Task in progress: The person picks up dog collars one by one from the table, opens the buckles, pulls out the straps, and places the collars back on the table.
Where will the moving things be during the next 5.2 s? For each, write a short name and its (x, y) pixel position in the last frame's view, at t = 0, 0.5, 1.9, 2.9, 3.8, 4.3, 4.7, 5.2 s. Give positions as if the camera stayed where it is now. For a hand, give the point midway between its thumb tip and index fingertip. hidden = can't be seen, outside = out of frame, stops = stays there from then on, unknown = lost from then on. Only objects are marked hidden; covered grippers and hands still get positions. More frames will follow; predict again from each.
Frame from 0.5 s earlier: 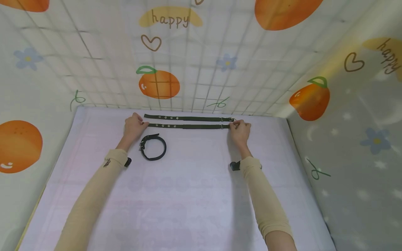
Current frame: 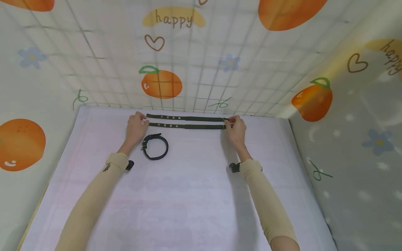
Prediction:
black dog collar: (155, 147) (155, 147) (167, 156) (185, 187) (197, 196) (198, 196) stops
left hand: (161, 120) (164, 130) (175, 144) (191, 183) (203, 188) (206, 189) (205, 191) (198, 185)
right hand: (239, 120) (205, 126) (192, 149) (208, 184) (208, 189) (208, 190) (209, 191) (214, 190)

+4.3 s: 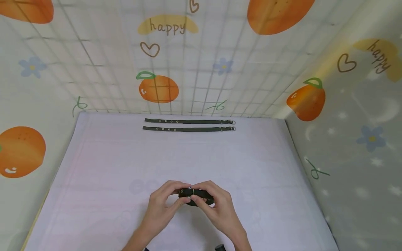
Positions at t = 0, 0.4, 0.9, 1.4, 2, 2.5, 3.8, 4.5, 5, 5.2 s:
black dog collar: (195, 197) (196, 196) (197, 197) (197, 196) (192, 198) (192, 198) (190, 208) (190, 198) stops
left hand: (203, 190) (202, 191) (194, 186) (203, 191) (209, 195) (208, 192) (207, 199) (206, 192) (202, 189) (199, 187)

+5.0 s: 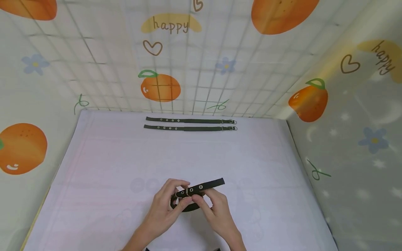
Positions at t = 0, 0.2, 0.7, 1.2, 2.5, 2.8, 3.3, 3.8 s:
black dog collar: (190, 197) (191, 196) (191, 195) (191, 196) (190, 208) (189, 193) (188, 168) (190, 154)
left hand: (204, 189) (200, 186) (200, 187) (198, 185) (178, 172) (163, 160) (152, 154) (159, 149)
right hand: (205, 191) (208, 191) (211, 188) (218, 186) (231, 175) (241, 166) (253, 154) (250, 145)

